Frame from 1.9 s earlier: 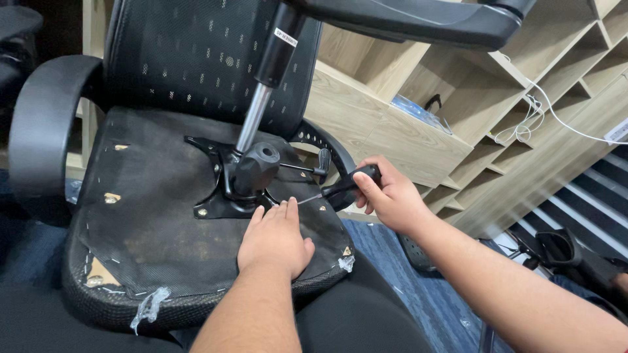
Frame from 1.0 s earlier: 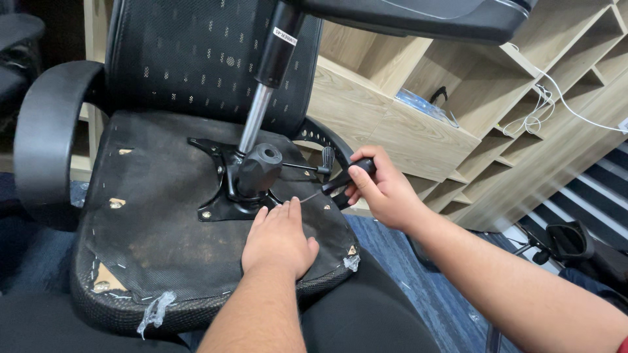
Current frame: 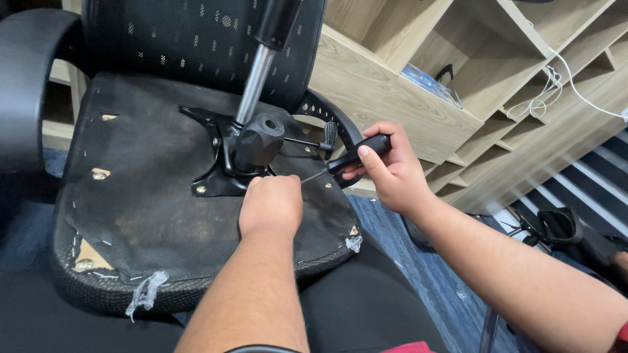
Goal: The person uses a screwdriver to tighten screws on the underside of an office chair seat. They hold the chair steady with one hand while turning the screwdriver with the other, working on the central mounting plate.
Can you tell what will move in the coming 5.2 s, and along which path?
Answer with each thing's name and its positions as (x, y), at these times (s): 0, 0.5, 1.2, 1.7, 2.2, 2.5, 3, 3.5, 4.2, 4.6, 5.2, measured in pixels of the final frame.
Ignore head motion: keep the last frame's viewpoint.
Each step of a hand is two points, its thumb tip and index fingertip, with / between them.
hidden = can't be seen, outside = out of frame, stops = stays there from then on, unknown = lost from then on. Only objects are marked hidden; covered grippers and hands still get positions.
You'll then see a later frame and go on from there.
black-handled screwdriver: (345, 161) (346, 161) (344, 163) (345, 167) (343, 168) (344, 167) (342, 165) (343, 167) (341, 170) (341, 168) (342, 175)
right hand: (363, 151)/(367, 133) (364, 150)/(367, 134) (362, 157)/(363, 143) (368, 157)/(360, 147) (371, 164)/(360, 149) (371, 160)/(362, 143) (372, 162)/(362, 145) (367, 159)/(362, 147) (369, 167)/(361, 149) (371, 164)/(366, 146) (365, 177)/(364, 151)

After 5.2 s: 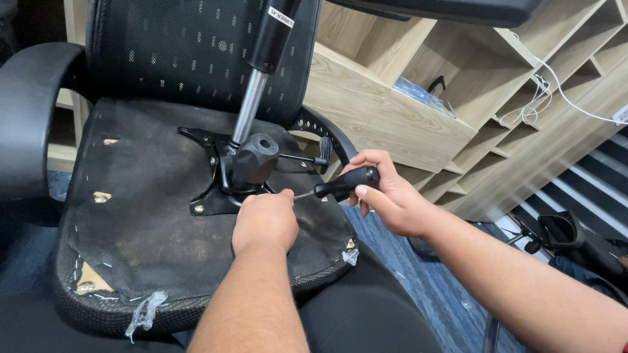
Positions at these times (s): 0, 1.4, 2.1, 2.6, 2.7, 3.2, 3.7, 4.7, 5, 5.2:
left hand: (282, 211)/(287, 202) (297, 199)/(287, 207) (296, 198)/(288, 206) (297, 198)/(287, 205) (297, 197)/(287, 205) (297, 199)/(287, 208) (298, 200)/(288, 210) (295, 197)/(287, 206) stops
right hand: (356, 187)/(354, 161) (360, 183)/(352, 159) (363, 180)/(354, 161) (358, 178)/(357, 164) (360, 185)/(361, 154) (359, 190)/(356, 162) (359, 193)/(361, 165) (355, 194)/(347, 166) (362, 192)/(351, 175) (358, 193)/(354, 162)

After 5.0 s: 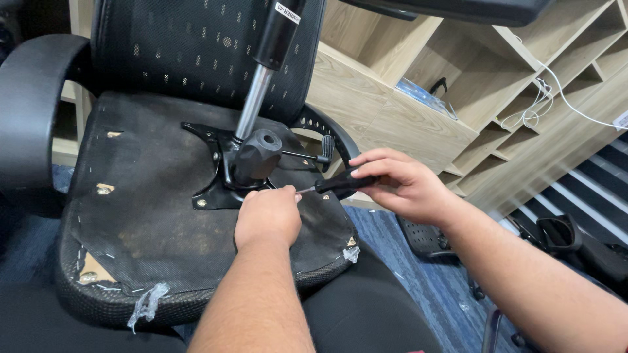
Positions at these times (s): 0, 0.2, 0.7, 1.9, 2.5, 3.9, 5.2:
black-handled screwdriver: (335, 182) (337, 182) (333, 184) (332, 186) (333, 186) (334, 190) (330, 196)
right hand: (366, 192)/(355, 175) (362, 193)/(358, 162) (364, 200)/(355, 174) (359, 197)/(351, 169) (364, 201)/(362, 164) (357, 210)/(353, 171) (362, 215)/(356, 183)

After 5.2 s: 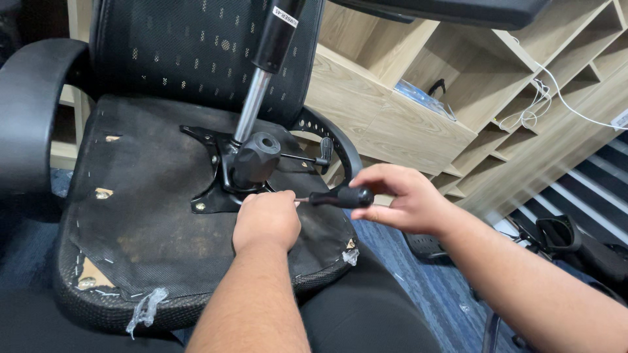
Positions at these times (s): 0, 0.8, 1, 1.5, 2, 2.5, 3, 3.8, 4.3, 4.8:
black-handled screwdriver: (329, 198) (331, 190) (331, 188) (329, 188) (332, 184) (330, 184) (331, 183) (331, 184) (331, 182) (328, 188)
left hand: (287, 211)/(289, 211) (294, 204)/(289, 208) stops
right hand: (360, 217)/(354, 185) (363, 199)/(355, 180) (361, 191)/(354, 179) (364, 196)/(357, 179) (361, 183)/(353, 168) (366, 187)/(356, 169) (366, 184)/(356, 164) (364, 181)/(359, 162) (366, 186)/(360, 167) (366, 200)/(356, 181)

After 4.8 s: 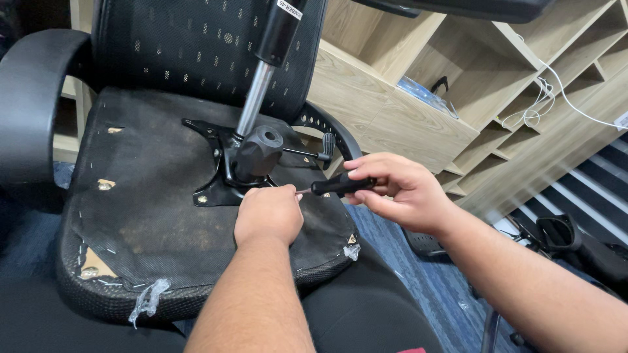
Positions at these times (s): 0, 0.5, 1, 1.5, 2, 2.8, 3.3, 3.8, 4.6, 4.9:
right hand: (368, 197)/(359, 178) (363, 198)/(359, 173) (358, 195)/(359, 166) (363, 188)/(357, 181) (361, 192)/(359, 174) (358, 197)/(359, 172) (360, 193)/(362, 176) (365, 205)/(361, 172) (364, 185)/(363, 158) (363, 181)/(363, 162)

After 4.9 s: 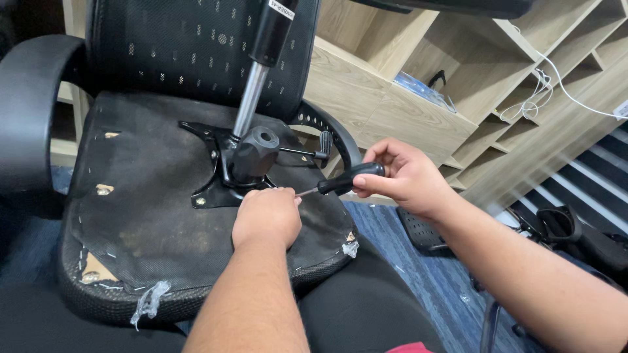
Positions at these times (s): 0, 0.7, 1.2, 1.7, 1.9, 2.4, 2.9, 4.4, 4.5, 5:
right hand: (361, 180)/(360, 161) (366, 177)/(366, 157) (367, 179)/(360, 150) (362, 180)/(358, 153) (359, 186)/(363, 167) (359, 181)/(350, 159) (360, 186)/(358, 161) (365, 173)/(361, 156) (363, 167)/(360, 151) (370, 179)/(359, 162)

